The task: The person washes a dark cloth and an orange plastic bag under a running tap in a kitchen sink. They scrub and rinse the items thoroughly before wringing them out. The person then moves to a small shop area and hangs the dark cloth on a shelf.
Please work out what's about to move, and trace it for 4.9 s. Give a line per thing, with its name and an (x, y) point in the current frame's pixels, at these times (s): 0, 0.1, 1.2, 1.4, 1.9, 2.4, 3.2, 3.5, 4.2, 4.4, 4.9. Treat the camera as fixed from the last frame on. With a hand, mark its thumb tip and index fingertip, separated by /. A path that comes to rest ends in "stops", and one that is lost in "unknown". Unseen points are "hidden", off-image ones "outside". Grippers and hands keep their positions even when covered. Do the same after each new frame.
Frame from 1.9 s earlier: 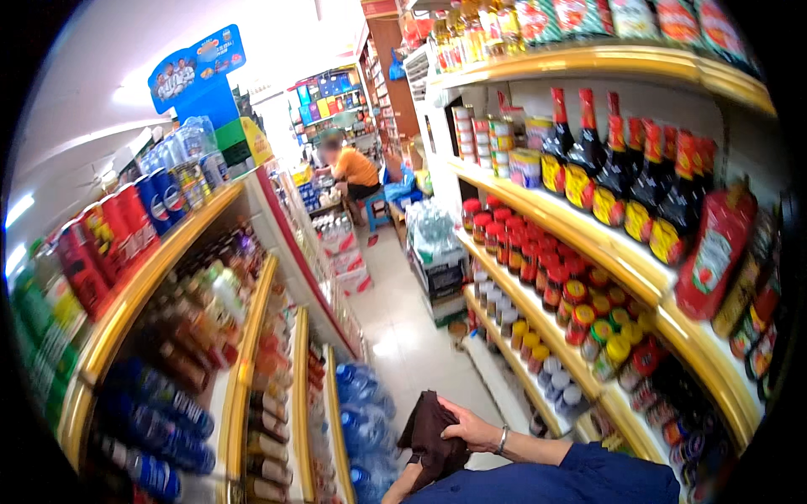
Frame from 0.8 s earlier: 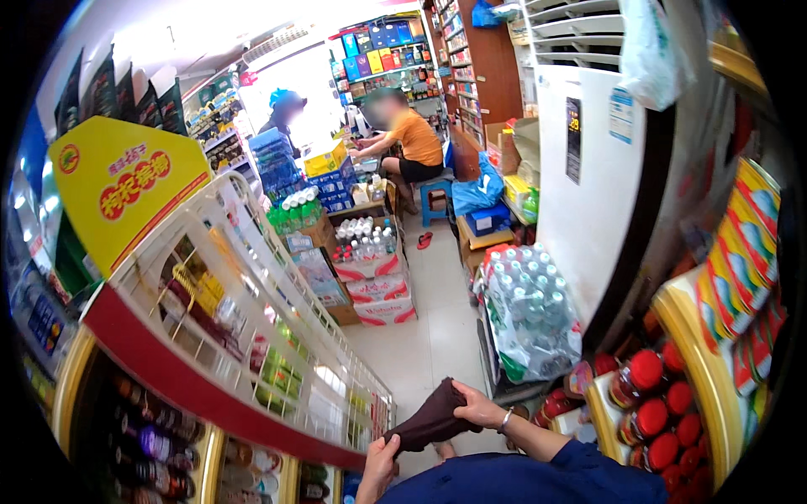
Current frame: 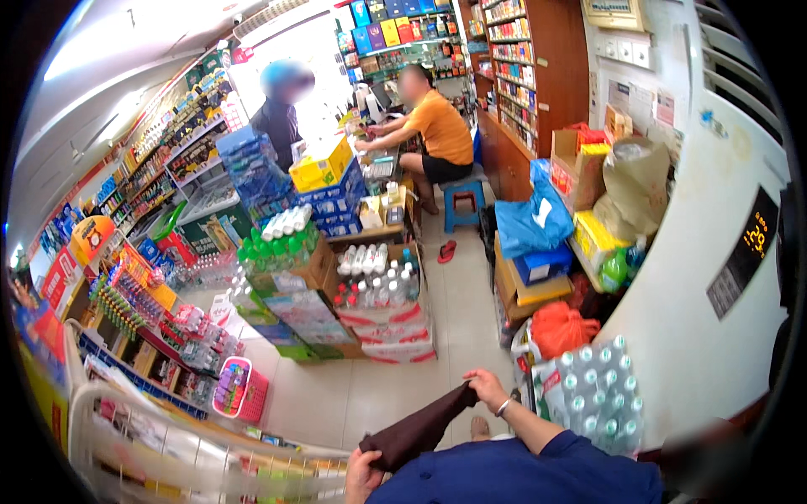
dark brown cloth: (419, 431) (421, 411) (387, 289) (381, 279) (389, 231) (401, 233) (384, 239) (382, 251) (382, 246) (384, 248) (393, 238)
left hand: (378, 456)/(381, 439) (380, 438)/(382, 425) (343, 306)/(343, 302) (350, 301)/(343, 292) (346, 271)/(344, 265) (379, 257)/(380, 258) (380, 241)/(380, 239) (380, 258)/(377, 254) (385, 247)/(382, 243) (387, 249)/(384, 245) (393, 251)/(374, 234)
right hand: (470, 384)/(464, 378) (468, 363)/(463, 358) (430, 279)/(429, 271) (424, 263)/(421, 258) (417, 206)/(415, 206) (397, 208)/(399, 209) (382, 244)/(379, 241) (381, 243)/(376, 244) (387, 252)/(380, 246) (386, 249)/(380, 247) (383, 229)/(377, 233)

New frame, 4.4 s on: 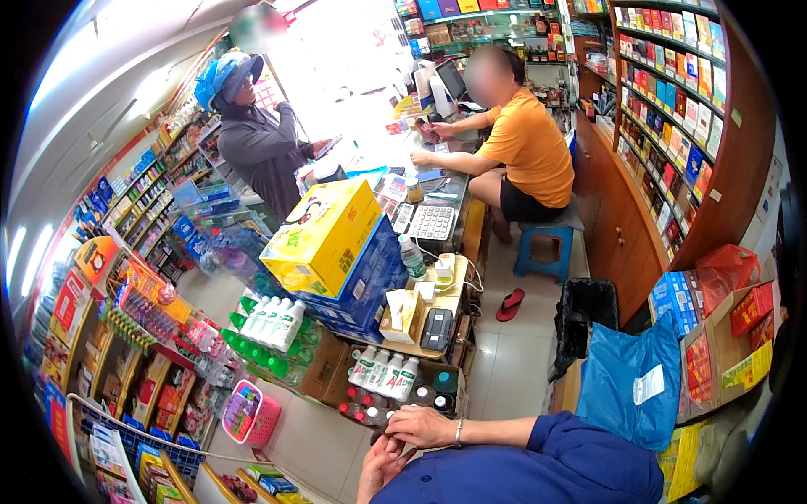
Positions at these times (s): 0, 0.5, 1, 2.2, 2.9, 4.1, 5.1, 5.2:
dark brown cloth: (393, 440) (407, 440) (420, 437) (411, 439) (404, 446) (439, 441) (425, 433) (445, 442)
left hand: (393, 456)/(396, 431) (405, 452)/(381, 421) (401, 451)/(387, 431) (396, 446)/(401, 437) (402, 443)/(405, 438) (403, 468)/(403, 451) (429, 425)/(438, 417) (444, 420)/(451, 411)
right hand: (398, 436)/(390, 430) (393, 429)/(382, 429) (404, 421)/(391, 423) (402, 425)/(392, 425) (403, 441)/(395, 439) (445, 416)/(437, 411) (409, 381)/(400, 366) (420, 384)/(415, 368)

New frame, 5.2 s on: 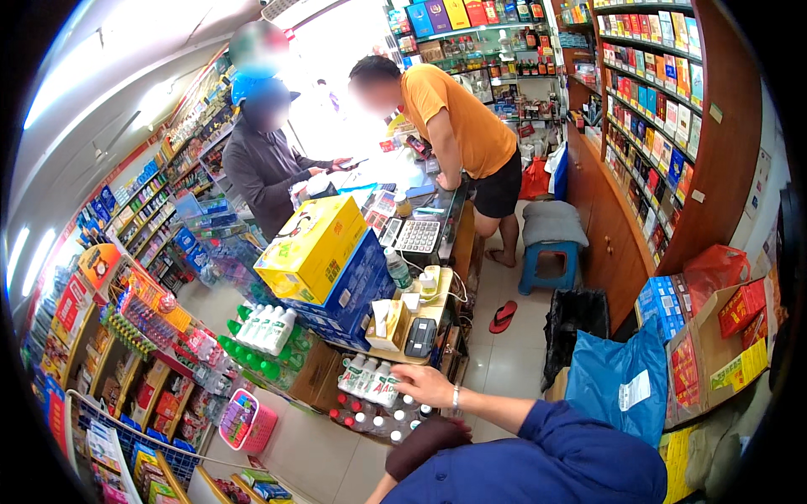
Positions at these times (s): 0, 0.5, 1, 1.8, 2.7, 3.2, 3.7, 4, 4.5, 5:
dark brown cloth: (425, 445) (398, 431) (400, 436) (422, 422) (430, 436) (432, 433) (424, 429) (426, 432) (404, 397) (416, 420)
left hand: (424, 424)/(431, 416) (431, 419)/(432, 418) (435, 436)/(434, 429) (390, 433)/(392, 430) (403, 441)/(400, 440) (414, 447)/(407, 437) (404, 439)/(401, 432) (401, 436)/(397, 432) (362, 396)/(362, 394) (389, 418)/(410, 408)
right hand: (397, 386)/(393, 372) (415, 425)/(409, 416) (410, 427)/(403, 428) (439, 410)/(433, 411) (446, 413)/(446, 412) (450, 426)/(448, 411) (447, 418)/(439, 410) (445, 414)/(444, 407) (418, 367)/(418, 361) (403, 382)/(402, 380)

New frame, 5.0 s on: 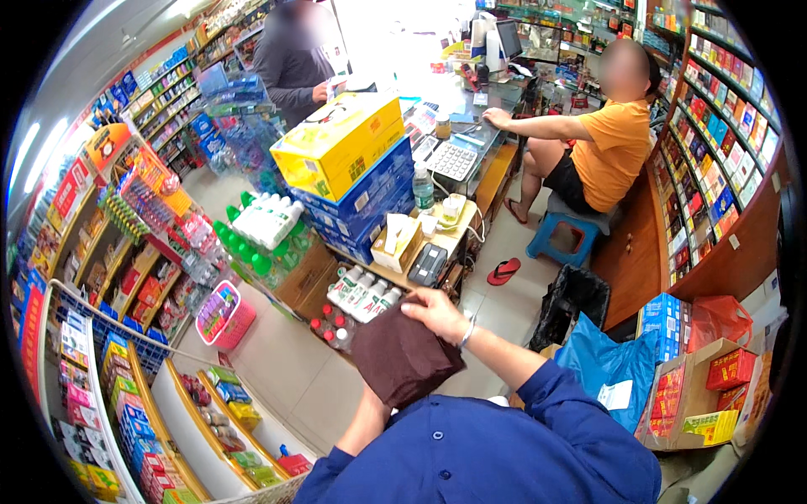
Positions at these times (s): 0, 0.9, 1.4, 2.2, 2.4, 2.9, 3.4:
dark brown cloth: (403, 354) (382, 351) (382, 361) (335, 353) (341, 358) (345, 337) (398, 301)
left hand: (377, 344)/(400, 339) (351, 338)/(371, 326) (357, 341)/(374, 336) (305, 367)/(332, 358) (325, 374)/(332, 365) (337, 361)/(332, 351) (388, 320)/(377, 310)
right hand: (403, 309)/(402, 306) (412, 358)/(402, 345) (409, 361)/(399, 349) (344, 352)/(334, 338) (355, 357)/(341, 343) (378, 307)/(368, 326) (418, 261)/(399, 280)

